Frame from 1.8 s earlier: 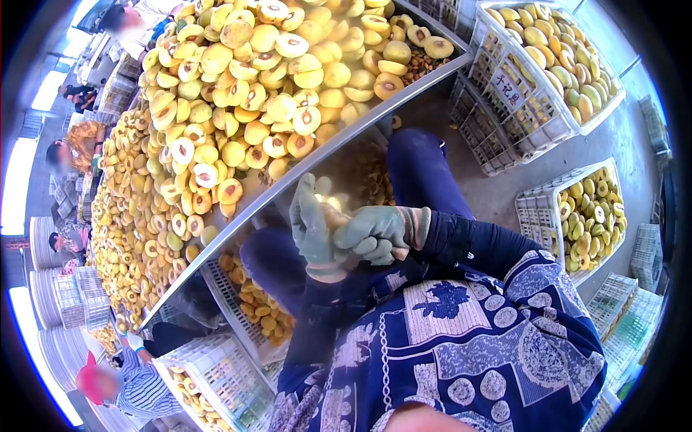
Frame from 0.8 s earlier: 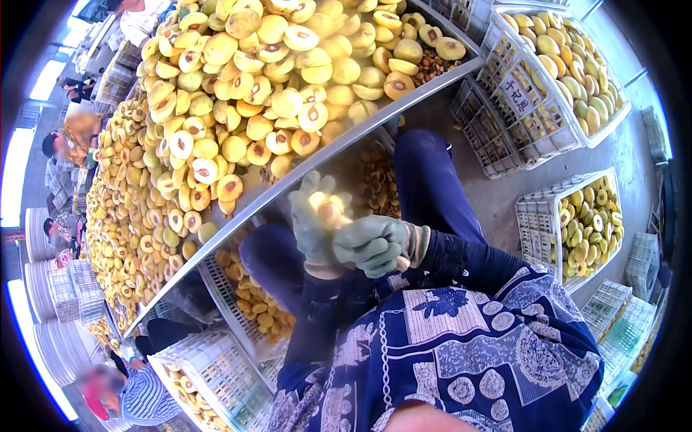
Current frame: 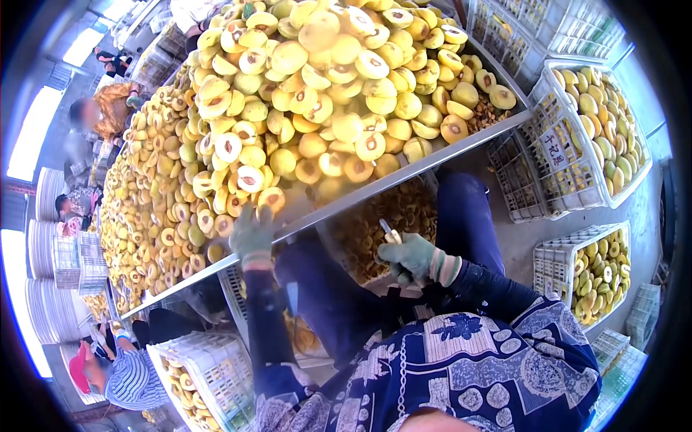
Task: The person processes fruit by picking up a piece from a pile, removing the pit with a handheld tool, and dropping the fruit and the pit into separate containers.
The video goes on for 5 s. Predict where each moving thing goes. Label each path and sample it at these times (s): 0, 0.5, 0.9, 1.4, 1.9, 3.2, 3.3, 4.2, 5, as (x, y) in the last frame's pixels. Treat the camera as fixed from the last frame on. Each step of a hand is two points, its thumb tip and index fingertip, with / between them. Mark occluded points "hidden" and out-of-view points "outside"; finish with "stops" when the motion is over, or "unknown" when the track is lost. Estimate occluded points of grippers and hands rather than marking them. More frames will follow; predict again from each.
metal pitting tool with wooden handle: (393, 235) (367, 231) (392, 234) (384, 244) (388, 252) (388, 245) (386, 243) (394, 226) (385, 254)
yellow peach half: (271, 200) (334, 215) (373, 225) (377, 239) (382, 241) hidden hidden hidden hidden
pale yellow peach half: (250, 179) (250, 179) (250, 179) (250, 179) (250, 179) (250, 179) (250, 179) (365, 232) (374, 247)
left hand: (273, 207)/(255, 205) (333, 210)/(337, 196) (350, 215)/(355, 189) (353, 224)/(360, 207) (355, 224)/(363, 208) (245, 236)/(234, 230) (246, 203)/(226, 200) (351, 217)/(347, 193) (350, 223)/(362, 205)
right hand: (380, 249)/(391, 260) (362, 248)/(365, 243) (387, 245)/(385, 228) (385, 260)/(383, 251) (385, 266)/(375, 263) (387, 259)/(397, 267) (386, 255)/(393, 262) (383, 238)/(387, 233) (381, 275)/(366, 258)

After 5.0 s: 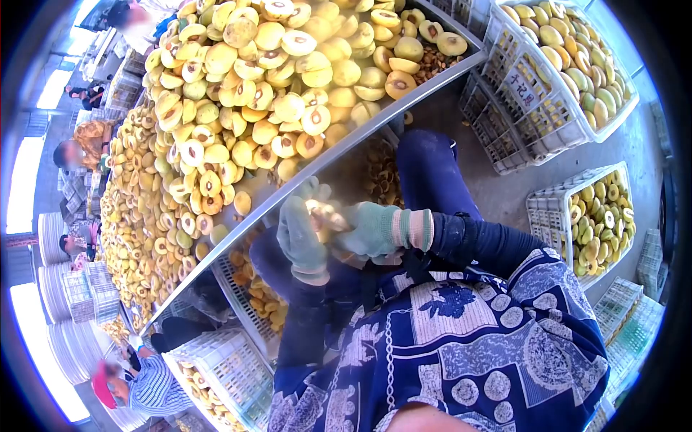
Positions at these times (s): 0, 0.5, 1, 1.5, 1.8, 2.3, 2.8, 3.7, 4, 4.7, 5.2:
metal pitting tool with wooden handle: (338, 222) (343, 227) (343, 230) (347, 203) (339, 210) (342, 210) (350, 206) (359, 193) (351, 195) (341, 169) (349, 203)
small yellow peach half: (242, 202) (242, 202) (242, 202) (242, 202) hidden hidden hidden (267, 243) hidden hidden hidden
pale yellow peach half: hidden hidden hidden hidden hidden hidden hidden hidden hidden (294, 164) (330, 192)
left hand: (290, 197)/(305, 178) (302, 199)/(317, 183) (306, 203)/(306, 179) (221, 237)/(216, 234) (253, 189)/(234, 195) (274, 171)/(254, 169) (264, 175)/(256, 174) (259, 225)/(256, 220) (254, 198)/(240, 186) (281, 153)/(279, 138) (289, 178)/(307, 155)
right hand: (336, 245)/(322, 230) (341, 250)/(351, 255) (339, 231)/(347, 255) (333, 220)/(342, 235) (330, 223)/(337, 236) (331, 223)/(336, 237) (339, 219)/(343, 235) (351, 208)/(359, 209) (345, 206)/(350, 210) (331, 183)/(332, 179) (343, 219)/(345, 200)

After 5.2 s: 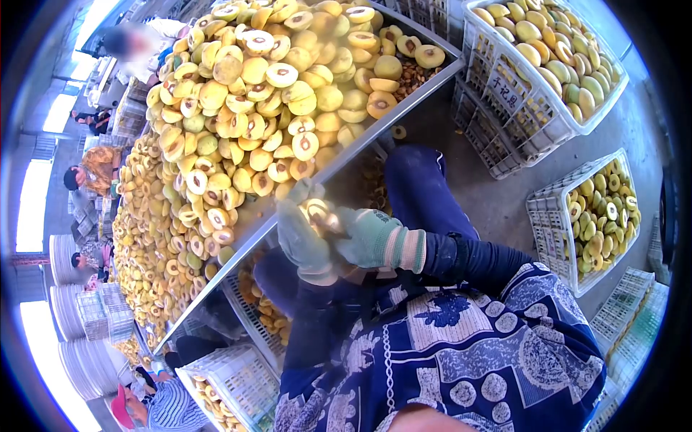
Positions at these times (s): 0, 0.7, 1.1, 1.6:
metal pitting tool with wooden handle: (334, 222) (343, 234) (351, 234) (355, 243)
pale yellow peach half: (315, 214) (329, 226) (337, 227) (344, 238)
left hand: (275, 204)/(294, 182) (302, 202)/(317, 195) (317, 196)/(334, 194) (326, 214)/(336, 205)
right hand: (328, 238)/(331, 220) (344, 255)/(340, 249) (347, 252)/(347, 251) (350, 265)/(356, 269)

